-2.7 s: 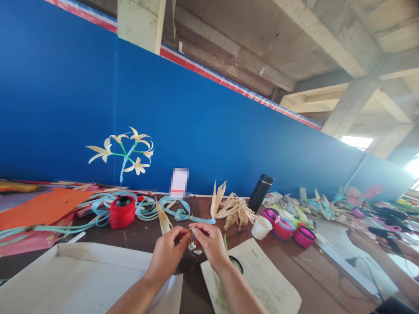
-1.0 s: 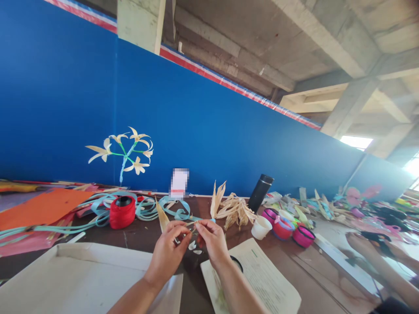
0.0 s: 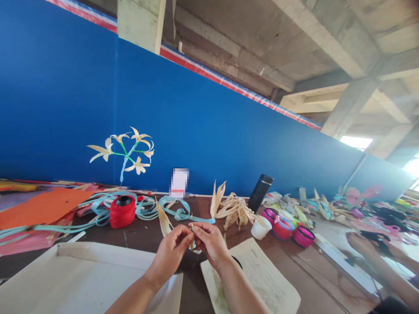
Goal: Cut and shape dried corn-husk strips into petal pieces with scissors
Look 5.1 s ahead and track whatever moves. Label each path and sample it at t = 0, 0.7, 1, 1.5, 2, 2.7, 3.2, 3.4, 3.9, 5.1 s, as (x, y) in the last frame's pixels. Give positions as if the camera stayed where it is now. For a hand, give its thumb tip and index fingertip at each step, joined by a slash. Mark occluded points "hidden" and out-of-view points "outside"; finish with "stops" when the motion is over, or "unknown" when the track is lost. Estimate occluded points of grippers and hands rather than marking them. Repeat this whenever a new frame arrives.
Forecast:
left hand: (193, 233)/(192, 241) (186, 227)/(186, 229) (188, 229)/(190, 227) (187, 228)/(186, 230) (192, 231)/(192, 230) (192, 232)/(192, 234) stops
right hand: (195, 227)/(190, 226) (192, 232)/(191, 230) (192, 231)/(191, 227) (188, 235)/(188, 237) (199, 224)/(197, 223) (196, 226)/(196, 225) (195, 227)/(195, 225) (195, 226)/(195, 226) (194, 227)/(193, 226) (192, 227)/(190, 224)

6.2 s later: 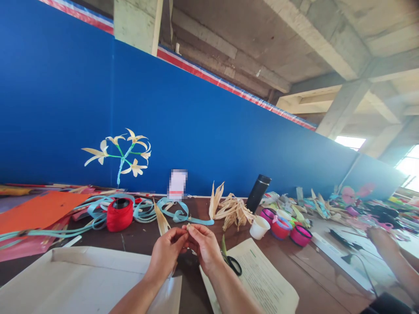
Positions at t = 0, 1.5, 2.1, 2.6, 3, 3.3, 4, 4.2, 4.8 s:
small corn-husk strip piece: (188, 229) (189, 229) (189, 228) (189, 228) (188, 229) (188, 229) (182, 244) stops
right hand: (191, 228)/(188, 228) (192, 228)/(189, 229) (191, 228)/(188, 230) (191, 228)/(188, 230) (190, 229)/(188, 230) (190, 228)/(189, 231) (185, 235)/(185, 241) stops

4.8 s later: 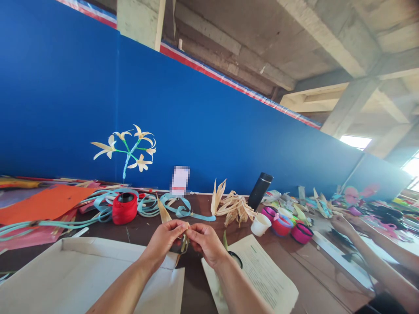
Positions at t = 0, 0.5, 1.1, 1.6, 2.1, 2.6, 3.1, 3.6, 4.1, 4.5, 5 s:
left hand: (188, 224)/(188, 231) (188, 224)/(187, 231) (186, 222)/(186, 229) (186, 223)/(185, 231) (187, 224)/(186, 231) (186, 222)/(184, 230) (186, 223)/(185, 230) (185, 222)/(184, 230) (181, 220)/(186, 218) (187, 225)/(187, 231) (183, 220)/(182, 227)

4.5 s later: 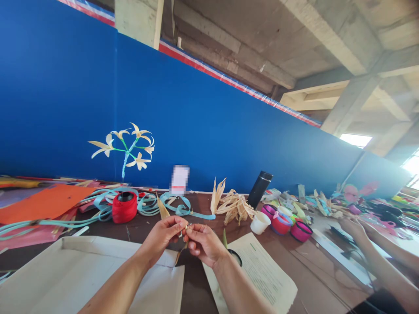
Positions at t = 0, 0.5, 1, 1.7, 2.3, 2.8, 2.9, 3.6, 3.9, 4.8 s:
left hand: (186, 224)/(186, 229) (183, 218)/(182, 226) (185, 221)/(184, 226) (183, 219)/(183, 226) (182, 218)/(181, 225) (182, 218)/(181, 223) (181, 218)/(181, 223) (182, 218)/(181, 223) (182, 218)/(182, 222) (186, 220)/(188, 220)

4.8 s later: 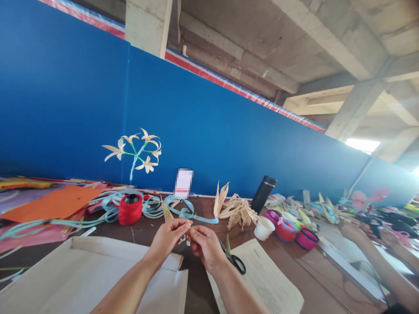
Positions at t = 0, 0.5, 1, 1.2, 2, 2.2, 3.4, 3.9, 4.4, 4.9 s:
left hand: (190, 223)/(192, 223) (191, 226)/(190, 234) (189, 226)/(186, 233) (187, 224)/(185, 231) (188, 225)/(186, 231) (189, 225)/(186, 231) (191, 228)/(191, 223) (189, 224)/(190, 228) (189, 223)/(187, 232) (188, 228)/(187, 235)

